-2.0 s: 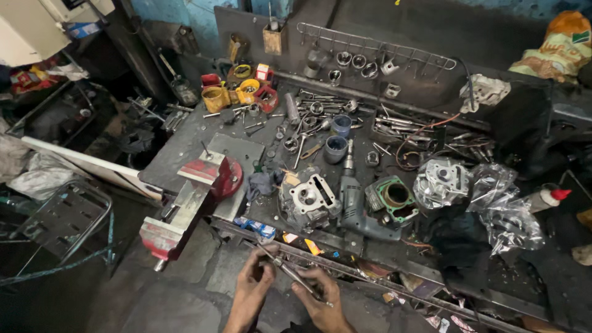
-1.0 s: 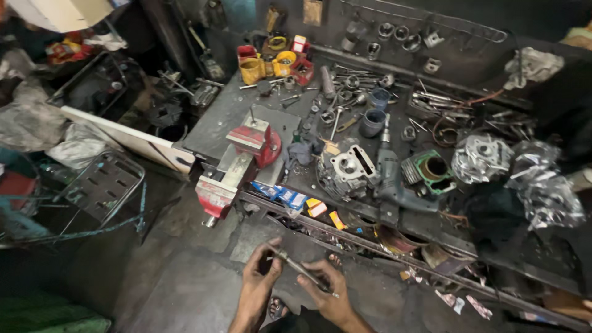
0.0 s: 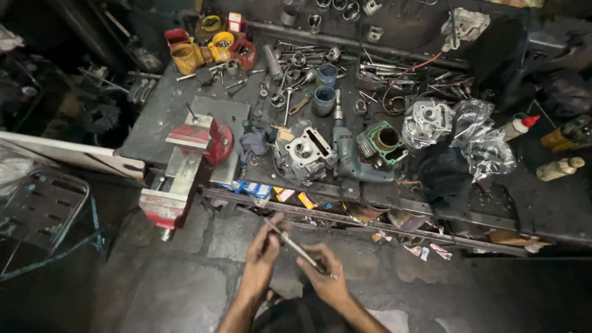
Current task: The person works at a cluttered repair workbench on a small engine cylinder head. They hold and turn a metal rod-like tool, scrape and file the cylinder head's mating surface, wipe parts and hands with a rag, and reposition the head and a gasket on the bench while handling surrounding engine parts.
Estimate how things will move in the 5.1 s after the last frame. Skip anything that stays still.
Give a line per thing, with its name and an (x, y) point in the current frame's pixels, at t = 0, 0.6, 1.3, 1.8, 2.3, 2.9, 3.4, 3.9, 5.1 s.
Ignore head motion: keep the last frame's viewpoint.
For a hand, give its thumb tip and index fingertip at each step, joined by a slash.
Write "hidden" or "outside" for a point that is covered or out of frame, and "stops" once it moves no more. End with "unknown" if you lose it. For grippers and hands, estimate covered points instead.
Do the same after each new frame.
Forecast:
T-handle metal rod tool: (300, 250) (318, 217) (331, 201) (329, 205) (354, 176) (339, 173) (345, 161) (324, 169) (318, 164)
left hand: (278, 236)/(280, 215) (308, 212)/(289, 186) (314, 187)/(310, 181) (311, 196)/(308, 186) (288, 179)/(285, 157) (269, 166)/(270, 134) (255, 158)/(246, 144) (258, 158)/(256, 150) (296, 172)/(267, 141)
right hand: (300, 262)/(303, 249) (318, 228)/(319, 218) (331, 212)/(327, 201) (331, 213)/(328, 203) (349, 179)/(354, 169) (347, 181)/(335, 171) (342, 166)/(343, 151) (325, 175)/(319, 163) (327, 167)/(309, 151)

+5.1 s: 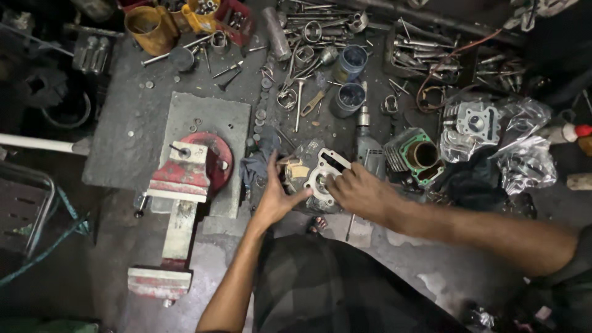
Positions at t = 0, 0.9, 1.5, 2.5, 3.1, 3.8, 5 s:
T-handle metal rod tool: (340, 191) (348, 194) (349, 193) (350, 190) (358, 203) (355, 204) (365, 198)
left hand: (311, 192)/(274, 151) (319, 209)/(294, 164) (315, 209)/(284, 163) (324, 216)/(287, 182) (328, 219)/(301, 178) (327, 221)/(300, 176) (329, 213)/(303, 167)
right hand: (351, 194)/(330, 174) (341, 211)/(334, 186) (382, 187)/(347, 175) (386, 206)/(364, 165) (358, 218)/(347, 198) (373, 223)/(352, 190) (362, 215)/(345, 187)

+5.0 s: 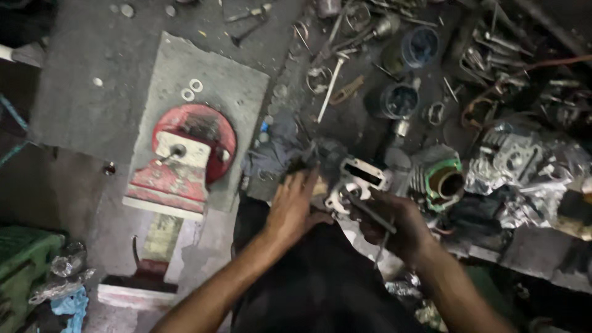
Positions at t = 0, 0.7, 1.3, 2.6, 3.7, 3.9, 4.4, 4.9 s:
T-handle metal rod tool: (372, 215) (364, 205) (358, 202) (362, 205) (364, 208) (371, 211) (360, 210) (373, 209)
right hand: (364, 232)/(354, 196) (366, 227)/(361, 191) (378, 221)/(360, 185) (375, 233)/(356, 185) (369, 237)/(366, 210) (371, 230)/(371, 212) (373, 235)/(359, 211) (408, 216)/(413, 190)

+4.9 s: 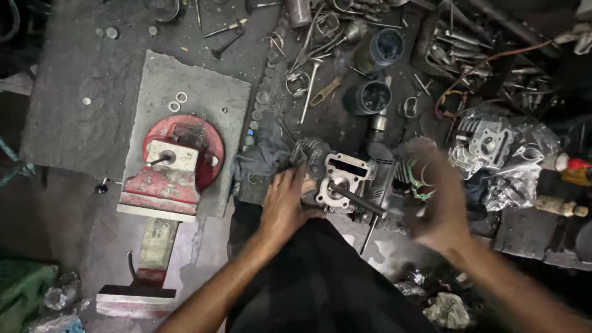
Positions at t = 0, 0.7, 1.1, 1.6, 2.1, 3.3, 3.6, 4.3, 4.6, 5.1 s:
T-handle metal rod tool: (361, 202) (360, 203) (355, 202) (363, 201) (478, 249) (442, 189) (439, 176) (430, 197) (420, 202) (364, 221)
grey engine cylinder head with tan label: (333, 180) (334, 179) (335, 180) (336, 179) (338, 179) (366, 230) (394, 262) (342, 215) (319, 183) (332, 192)
left hand: (322, 218)/(302, 161) (323, 216)/(303, 164) (323, 218)/(302, 162) (324, 214)/(306, 166) (330, 215)/(307, 159) (342, 260)/(289, 195) (349, 301)/(302, 212) (317, 236)/(302, 219) (299, 209)/(291, 181) (287, 203)/(315, 159)
right hand: (394, 205)/(395, 179) (359, 220)/(355, 199) (363, 217)/(359, 190) (386, 187)/(365, 199) (502, 250)/(485, 251) (448, 210)/(443, 185) (443, 210)/(440, 187) (434, 211)/(431, 193) (419, 217)/(422, 198) (360, 227)/(355, 211)

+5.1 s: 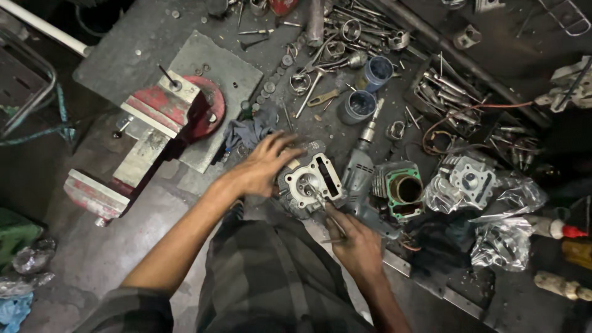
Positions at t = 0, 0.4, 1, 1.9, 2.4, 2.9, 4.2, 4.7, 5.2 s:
T-handle metal rod tool: (333, 218) (321, 208) (328, 209) (328, 209) (323, 199) hidden (328, 207) (324, 203) (329, 209)
grey engine cylinder head with tan label: (310, 184) (305, 183) (309, 180) (311, 182) (319, 178) (305, 159) (317, 185) stops
left hand: (267, 190)/(301, 149) (290, 152)/(281, 130) (300, 162)/(299, 151) (304, 164)/(300, 162) (314, 175)/(310, 159) (290, 187)/(291, 184) (308, 157)/(303, 147) stops
right hand: (328, 223)/(326, 205) (328, 222)/(316, 193) (327, 228)/(328, 204) (341, 227)/(328, 203) (323, 213)/(325, 191) (326, 214)/(323, 193) (361, 200)/(357, 202) (333, 223)/(321, 182) (332, 199)/(324, 210)

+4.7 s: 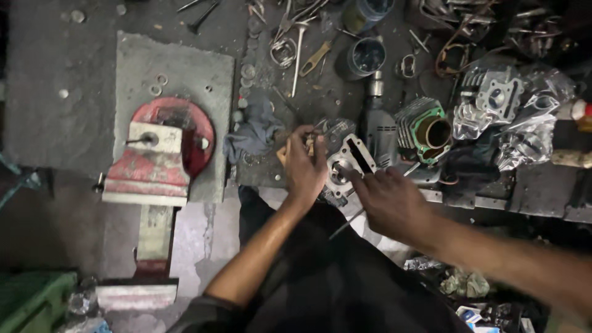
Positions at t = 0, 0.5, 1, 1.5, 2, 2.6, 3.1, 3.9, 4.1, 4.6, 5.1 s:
T-handle metal rod tool: (359, 185) (362, 185) (359, 183) (363, 183) (450, 190) (385, 203) (392, 124) outside hidden hidden hidden
dark rag: (472, 166) (472, 166) (472, 166) (472, 166) (472, 166) (472, 166) (472, 166) (472, 166) (472, 166) (472, 166) (454, 154)
left hand: (322, 139)/(312, 129) (323, 140)/(313, 132) (322, 138)/(316, 134) (321, 137)/(311, 134) (317, 136)/(302, 123) (369, 229)/(369, 215) (366, 189)/(342, 151) (273, 192)/(264, 175) (251, 194)/(242, 179) (290, 184)/(284, 167) (360, 177)/(362, 158)
right hand: (375, 202)/(348, 164) (365, 177)/(355, 185) (369, 197)/(362, 171) (375, 166)/(350, 174) (484, 214)/(479, 203) (423, 224)/(412, 205) (398, 146)/(374, 129) outside (441, 2)/outside (480, 125)/(488, 114) (438, 177)/(452, 168)

